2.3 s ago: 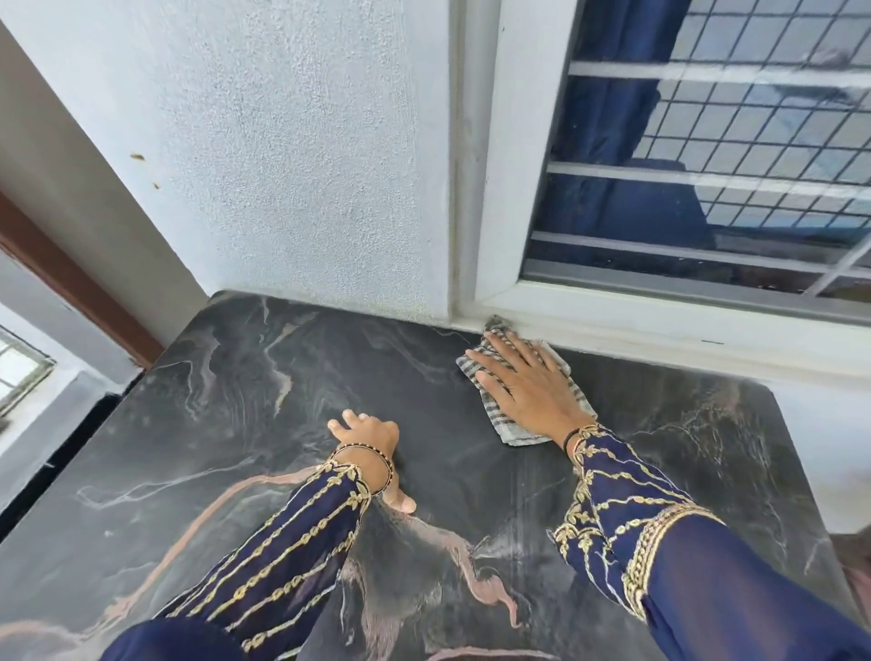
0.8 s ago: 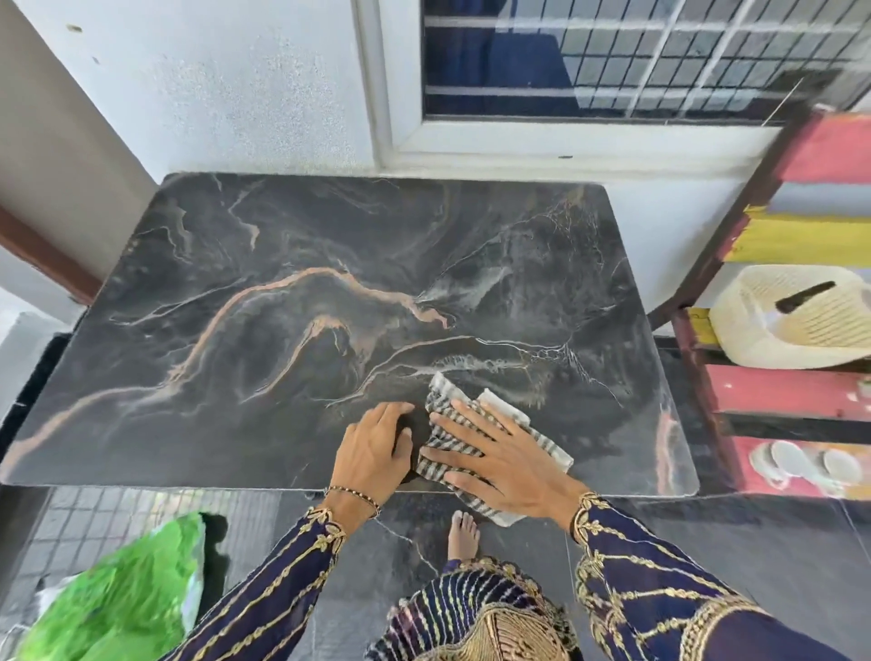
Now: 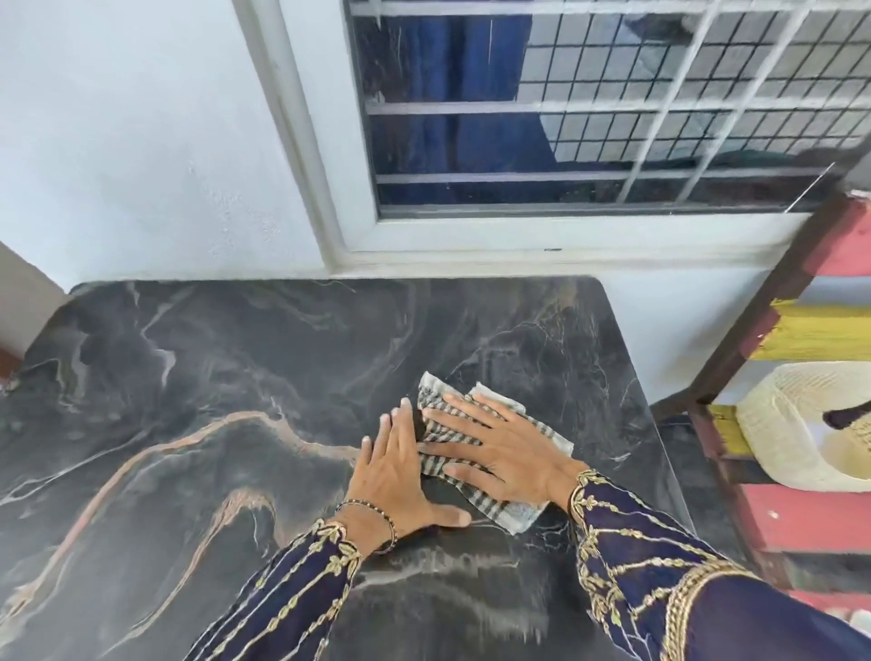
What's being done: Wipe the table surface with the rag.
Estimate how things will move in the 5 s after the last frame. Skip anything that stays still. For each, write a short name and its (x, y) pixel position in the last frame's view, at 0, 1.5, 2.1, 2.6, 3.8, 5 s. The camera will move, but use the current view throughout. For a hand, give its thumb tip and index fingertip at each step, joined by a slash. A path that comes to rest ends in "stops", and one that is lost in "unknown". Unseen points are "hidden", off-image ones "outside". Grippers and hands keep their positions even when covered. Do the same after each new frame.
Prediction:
striped checkered rag: (487, 452) (569, 317) (584, 399) (639, 585) outside (792, 528)
left hand: (469, 511)/(403, 398) (452, 466)/(401, 387) (456, 465)/(408, 395) (485, 578)/(464, 526) outside (818, 535)/(822, 523)
right hand: (452, 460)/(424, 437) (543, 300)/(534, 277) (557, 368)/(593, 349) (607, 571)/(655, 545) outside outside/(866, 498)

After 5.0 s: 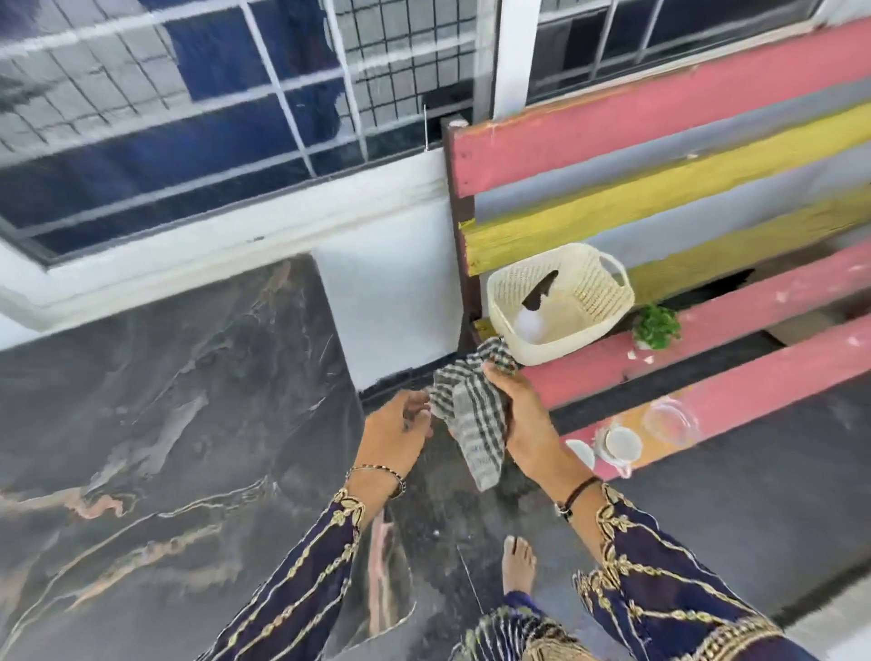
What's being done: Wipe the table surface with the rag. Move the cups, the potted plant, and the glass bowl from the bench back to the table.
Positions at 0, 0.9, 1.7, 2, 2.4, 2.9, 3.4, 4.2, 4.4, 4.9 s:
striped checkered rag: (474, 406) (566, 319) stops
white cup: (578, 455) (578, 455) (575, 459) (573, 463) (554, 445) (399, 435) (8, 657) outside outside outside
white cup: (619, 446) (619, 446) (613, 441) (610, 445) (596, 427) (452, 421) (96, 621) outside outside outside
left hand: (423, 412)/(431, 401) (531, 378)/(535, 380) (574, 449)/(561, 432) (564, 453)/(561, 438) (545, 434)/(534, 429) (379, 433)/(377, 441) outside outside outside outside
right hand: (482, 376)/(474, 368) (599, 292)/(591, 295) (602, 454)/(608, 416) (605, 460)/(605, 423) (584, 436)/(590, 402) (430, 447)/(443, 390) outside/(98, 566) outside outside/(2, 565) outside

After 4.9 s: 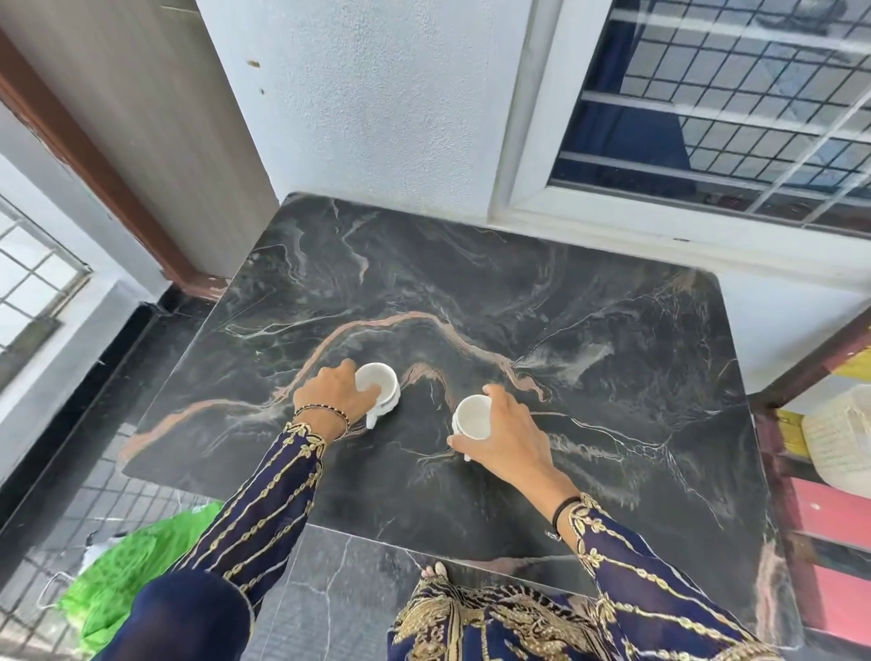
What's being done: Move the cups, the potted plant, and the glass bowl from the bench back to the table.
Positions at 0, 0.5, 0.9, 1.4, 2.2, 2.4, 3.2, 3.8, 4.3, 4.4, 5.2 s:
small green potted plant: outside outside outside outside outside outside outside (746, 409) (580, 301) (563, 287) (483, 269)
clear glass bowl: outside outside outside outside outside outside outside (770, 461) (618, 328) (604, 309) (597, 285)
left hand: (369, 386)/(351, 377) (463, 380)/(441, 378) (669, 428)/(648, 414) outside outside outside outside (765, 415)/(759, 386) (580, 292)/(582, 281) (564, 277)/(565, 267) (480, 256)/(477, 248)
right hand: (450, 437)/(485, 391) (522, 432)/(551, 399) (676, 438)/(698, 411) outside outside outside outside (748, 490)/(755, 418) (605, 354)/(606, 303) (590, 332)/(593, 287) (531, 287)/(542, 261)

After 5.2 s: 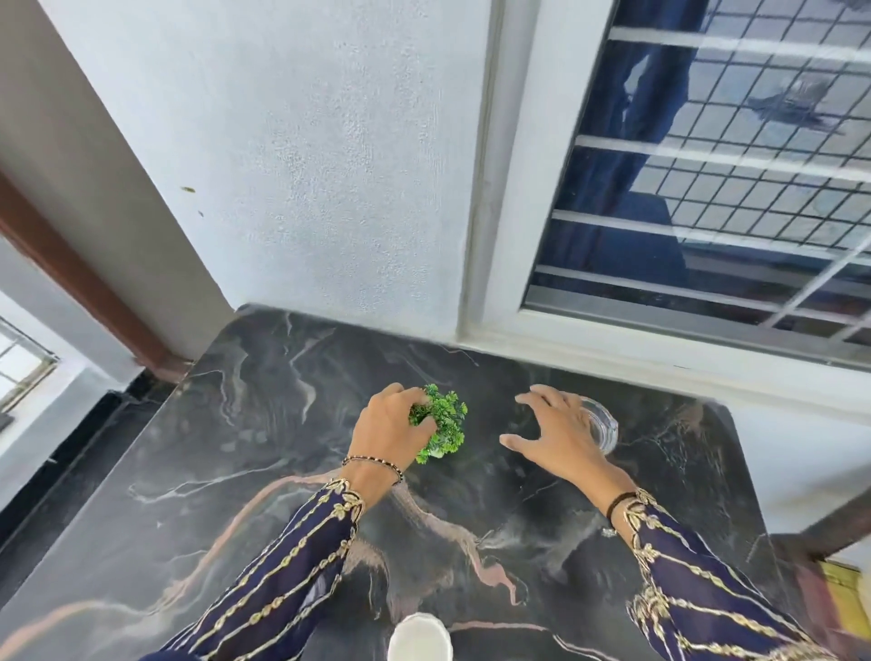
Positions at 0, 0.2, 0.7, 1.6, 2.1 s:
small green potted plant: (438, 423) (392, 403) (309, 346) (300, 348) (300, 348)
left hand: (431, 413)/(430, 398) (385, 394)/(387, 382) (297, 343)/(302, 333) (280, 490)/(291, 477) (311, 647)/(288, 555)
right hand: (502, 436)/(516, 398) (421, 443)/(424, 407) (301, 380)/(320, 349) (358, 478)/(378, 450) outside/(433, 602)

